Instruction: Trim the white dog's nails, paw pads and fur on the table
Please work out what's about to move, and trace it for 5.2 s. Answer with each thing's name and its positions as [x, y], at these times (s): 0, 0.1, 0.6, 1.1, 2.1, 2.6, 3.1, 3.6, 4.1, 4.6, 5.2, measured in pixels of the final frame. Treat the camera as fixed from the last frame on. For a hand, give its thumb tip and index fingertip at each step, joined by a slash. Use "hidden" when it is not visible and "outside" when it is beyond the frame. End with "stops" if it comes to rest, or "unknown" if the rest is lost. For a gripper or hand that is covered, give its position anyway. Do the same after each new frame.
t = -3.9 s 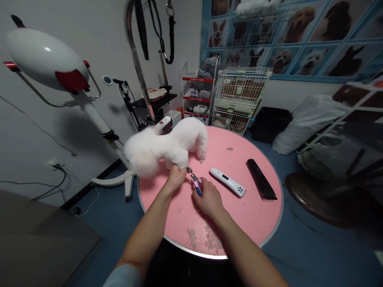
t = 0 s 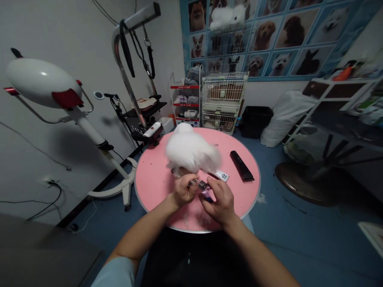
blue-handled nail clippers: [205, 191] [204, 189] [205, 187] [207, 188] [207, 186] [206, 185] [207, 184] [208, 186] [211, 184] [207, 184] [205, 183]
left hand: [195, 183]/[198, 178] [197, 183]/[201, 178] [199, 181]/[203, 178] [203, 181]/[206, 177] [202, 180]/[205, 179] [201, 179]/[204, 179] [201, 179]/[205, 180] [204, 179]/[207, 179] [202, 178]/[206, 178] [194, 175]/[199, 170] [194, 175]/[199, 167]
right hand: [202, 191]/[203, 178] [202, 189]/[204, 175] [203, 189]/[202, 173] [206, 188]/[208, 172] [207, 186]/[209, 170] [207, 186]/[209, 170] [206, 186]/[209, 170] [209, 186]/[211, 170] [210, 186]/[211, 171] [206, 186]/[209, 169] [206, 183]/[207, 169]

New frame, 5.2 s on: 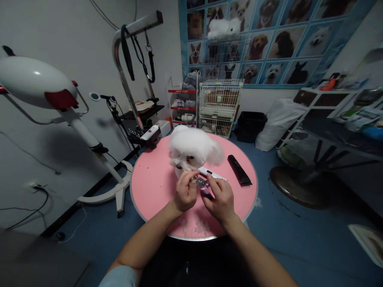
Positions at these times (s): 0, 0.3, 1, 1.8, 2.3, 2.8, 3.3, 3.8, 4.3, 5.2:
blue-handled nail clippers: [204, 188] [205, 187] [205, 204] [214, 206] [211, 202] [235, 211] stops
white electric trimmer: [213, 175] [213, 175] [213, 175] [213, 175] [213, 175] [210, 175] [218, 172] [222, 177] [224, 180] [223, 180]
left hand: [193, 180]/[199, 172] [194, 179]/[200, 173] [196, 186]/[202, 176] [196, 177]/[194, 175] [201, 178]/[197, 181] [199, 177]/[196, 172] [201, 173]/[197, 173] [198, 175]/[194, 170] [197, 177]/[194, 175] [199, 176]/[196, 177]
right hand: [205, 188]/[206, 174] [207, 187]/[208, 174] [202, 195]/[201, 194] [195, 183]/[196, 192] [210, 203]/[203, 194] [211, 181]/[212, 178] [219, 168]/[214, 172] [218, 175]/[217, 177] stops

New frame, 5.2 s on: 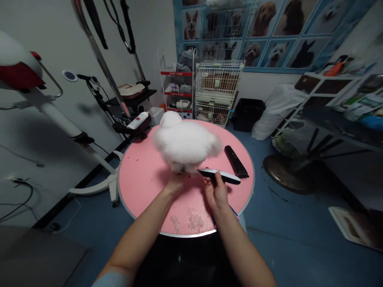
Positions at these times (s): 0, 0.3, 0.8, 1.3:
white electric trimmer: [220, 175] [226, 185] [221, 188] [226, 203]
right hand: [215, 170]/[214, 172] [216, 178]/[221, 175] [214, 181]/[219, 180] [209, 197]/[219, 189]

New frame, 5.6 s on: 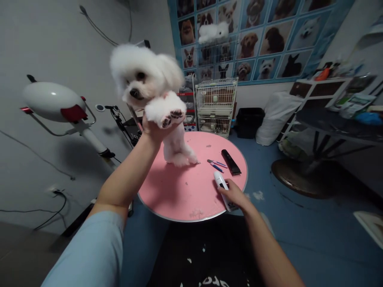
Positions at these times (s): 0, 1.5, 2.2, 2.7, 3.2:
fluffy white dog: [163, 108] [164, 101] [163, 100] [164, 102] [165, 102]
white electric trimmer: [224, 190] [185, 163] [188, 156] [195, 163] [182, 165]
left hand: [156, 101]/[168, 98] [155, 91]/[173, 84] [156, 94]/[171, 87] [153, 98]/[170, 90] [158, 94]/[174, 92]
right hand: [219, 186]/[220, 184] [184, 165]/[181, 156] [183, 159]/[179, 153] [182, 160]/[179, 157] [181, 167]/[177, 157]

